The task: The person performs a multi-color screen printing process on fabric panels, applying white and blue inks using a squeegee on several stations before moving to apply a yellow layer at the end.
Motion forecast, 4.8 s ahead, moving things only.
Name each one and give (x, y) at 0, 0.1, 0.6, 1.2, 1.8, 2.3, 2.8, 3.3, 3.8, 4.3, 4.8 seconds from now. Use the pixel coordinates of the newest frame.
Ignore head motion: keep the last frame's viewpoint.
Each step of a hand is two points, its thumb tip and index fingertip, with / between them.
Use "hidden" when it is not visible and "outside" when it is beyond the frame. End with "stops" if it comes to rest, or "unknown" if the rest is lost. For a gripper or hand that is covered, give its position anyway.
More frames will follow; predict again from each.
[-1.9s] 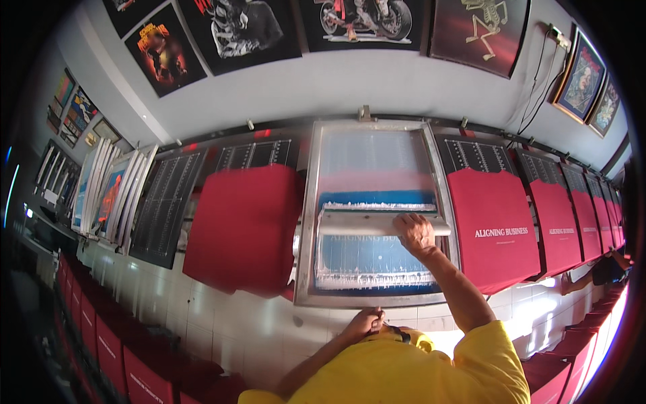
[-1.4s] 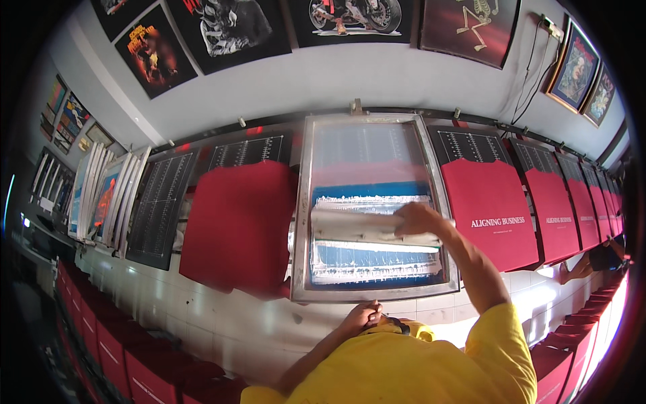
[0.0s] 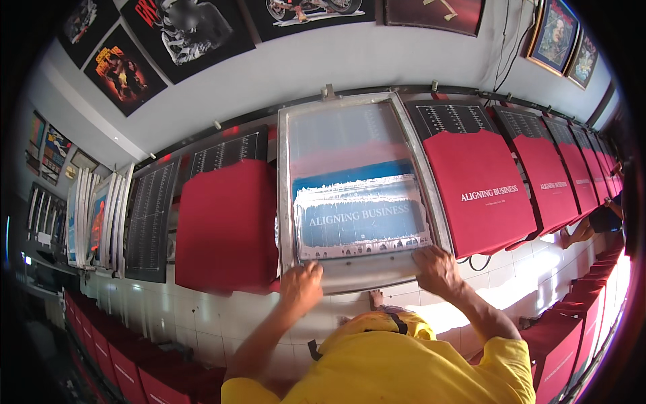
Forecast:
aluminum printing screen with white ink: (355, 187) (355, 187) (355, 187) (355, 187) (355, 187) (355, 187) (355, 187) (354, 185) (356, 185) (341, 182) (246, 211)
metal squeegee with green blade: (365, 271) (366, 277) (359, 209) (365, 271) (359, 209) (364, 263) (366, 266) (372, 277) stops
left hand: (314, 279)/(317, 271) (316, 285)/(321, 276) (307, 218)/(311, 214) (310, 282)/(317, 270) (307, 218)/(313, 209) (314, 274)/(318, 266) (327, 297)/(324, 275) (284, 268)/(281, 260) (289, 262)/(285, 260) (267, 266)/(266, 263) (189, 277)/(191, 276)
right hand: (424, 264)/(420, 259) (423, 272)/(419, 264) (408, 202)/(406, 199) (421, 263)/(417, 257) (408, 199)/(408, 197) (421, 260)/(418, 256) (403, 287)/(415, 261) (451, 233)/(448, 233) (451, 224)/(450, 226) (451, 227)/(448, 228) (327, 258)/(329, 258)

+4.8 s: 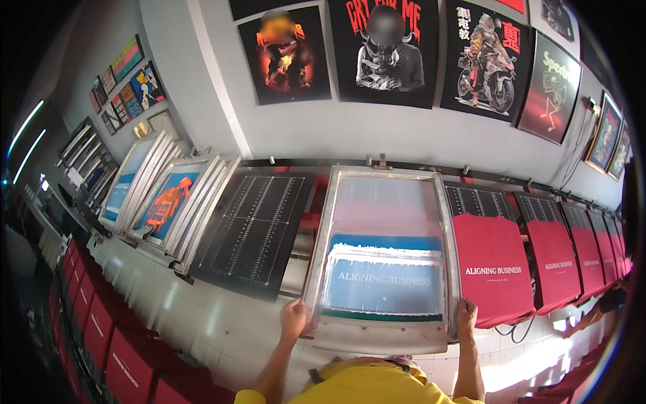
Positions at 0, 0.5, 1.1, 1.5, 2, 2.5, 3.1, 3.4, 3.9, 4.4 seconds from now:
aluminum printing screen with white ink: (386, 250) (376, 241) stops
metal squeegee with green blade: (381, 334) (381, 334) (381, 334) (381, 334) (368, 307) (359, 264) (364, 240) (363, 251) (354, 290) (354, 294)
left hand: (303, 302)/(301, 301) (295, 286)/(293, 284) (291, 290)/(290, 284) (289, 287)/(289, 283) (345, 345)/(350, 345) (352, 332)/(361, 340) (352, 333)/(352, 342) (353, 332)/(353, 339) (345, 331)/(352, 331) (316, 302)/(320, 295)
right hand: (463, 301)/(460, 302) (452, 291)/(450, 292) (444, 293)/(443, 292) (439, 293)/(442, 287) (381, 323)/(378, 312) (388, 282)/(385, 278) (385, 259)/(386, 251) (390, 266)/(389, 256) (387, 308)/(385, 302) (413, 303)/(410, 299)

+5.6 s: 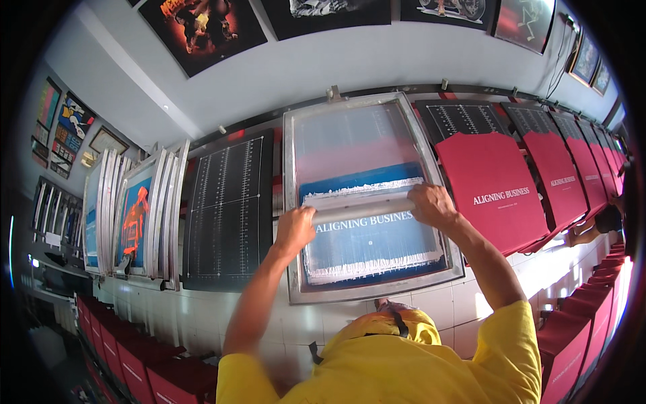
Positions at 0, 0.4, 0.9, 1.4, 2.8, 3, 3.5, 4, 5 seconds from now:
aluminum printing screen with white ink: (361, 190) (361, 190) (361, 190) (361, 190) (363, 187) (361, 188) (363, 185) (310, 191) (223, 206)
metal squeegee with green blade: (363, 207) (375, 289) (369, 250) (360, 193) (231, 278) stops
left hand: (307, 223)/(313, 214) (317, 295)/(322, 289) (310, 253)/(317, 241) (302, 208)/(305, 204) (294, 278)/(291, 270) (293, 276)/(292, 270) (298, 273)/(299, 277) (241, 282)/(242, 279) (178, 275)/(178, 270)
right hand: (418, 204)/(416, 202) (433, 280)/(431, 276) (424, 236)/(420, 228) (418, 186)/(413, 183) (462, 237)/(461, 230) (460, 229)/(460, 225) (462, 221)/(460, 224) (424, 235)/(422, 231) (314, 241)/(312, 242)

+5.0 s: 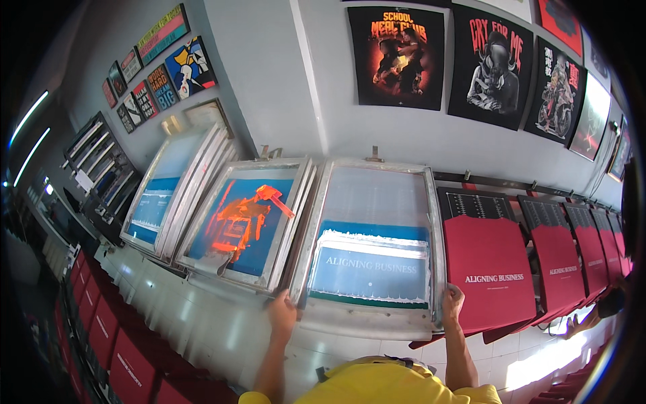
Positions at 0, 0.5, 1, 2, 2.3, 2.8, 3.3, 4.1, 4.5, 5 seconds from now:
aluminum printing screen with white ink: (373, 240) (368, 240) (370, 242) (354, 240) (354, 240) hidden hidden hidden hidden hidden
left hand: (289, 298)/(287, 292) (288, 303)/(283, 294) (280, 305)/(275, 295) (325, 385)/(320, 382) (305, 384)/(304, 386) (220, 345)/(221, 345) (152, 329)/(158, 327) (100, 296)/(105, 297) (99, 286)/(103, 287) (97, 262)/(99, 264)
right hand: (449, 289)/(445, 290) (439, 289)/(438, 284) (436, 289)/(437, 284) (357, 321)/(350, 311) (293, 363)/(290, 355) (246, 334)/(249, 332) (212, 309)/(217, 308) (165, 269)/(168, 269) (167, 257)/(169, 257) (131, 252)/(134, 253)

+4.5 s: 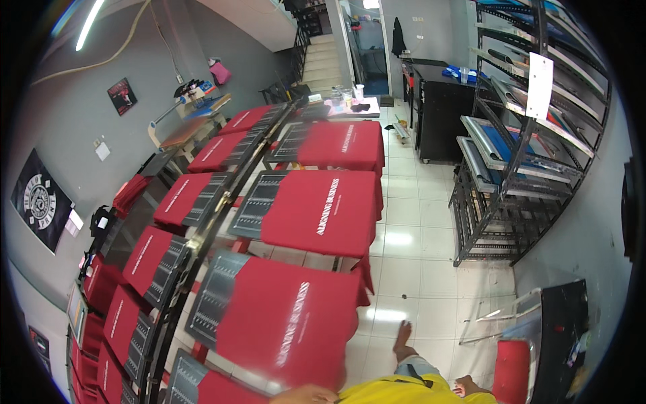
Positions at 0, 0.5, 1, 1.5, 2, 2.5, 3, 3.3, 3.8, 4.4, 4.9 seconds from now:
left hand: (330, 402)/(337, 400) (390, 261)/(389, 265) (395, 163)/(395, 171) (396, 120)/(401, 126) (393, 99)/(396, 104) (379, 98)/(382, 102) (366, 87)/(367, 92) (357, 96)/(356, 101) (325, 96)/(324, 101) (292, 99)/(292, 103) (267, 106)/(268, 110)
right hand: (454, 382)/(454, 381) (439, 261)/(439, 266) (428, 200)/(431, 205) (421, 170)/(424, 173) (409, 140)/(411, 142) (401, 132)/(404, 134) (370, 114)/(372, 116) (367, 113)/(369, 114) (350, 113)/(351, 113) (307, 116)/(309, 117) (271, 126)/(272, 126)

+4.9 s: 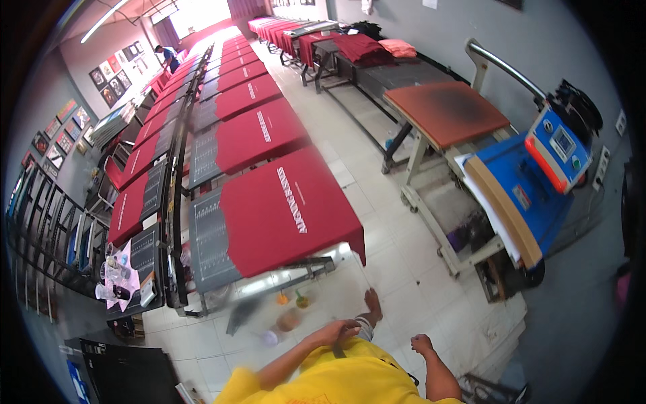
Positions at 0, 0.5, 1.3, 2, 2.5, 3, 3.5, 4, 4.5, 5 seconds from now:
left hand: (358, 329)/(359, 327) (371, 237)/(379, 242) (323, 158)/(330, 164) (293, 97)/(299, 102) (282, 68)/(287, 72) (265, 58)/(269, 61) (267, 48)/(270, 52) (270, 39)/(272, 43) (274, 31)/(276, 35) (288, 34)/(289, 35)
right hand: (410, 339)/(411, 342) (400, 252)/(402, 253) (351, 185)/(353, 187) (339, 135)/(342, 139) (317, 98)/(320, 102) (292, 68)/(293, 71) (299, 42)/(302, 41) stops

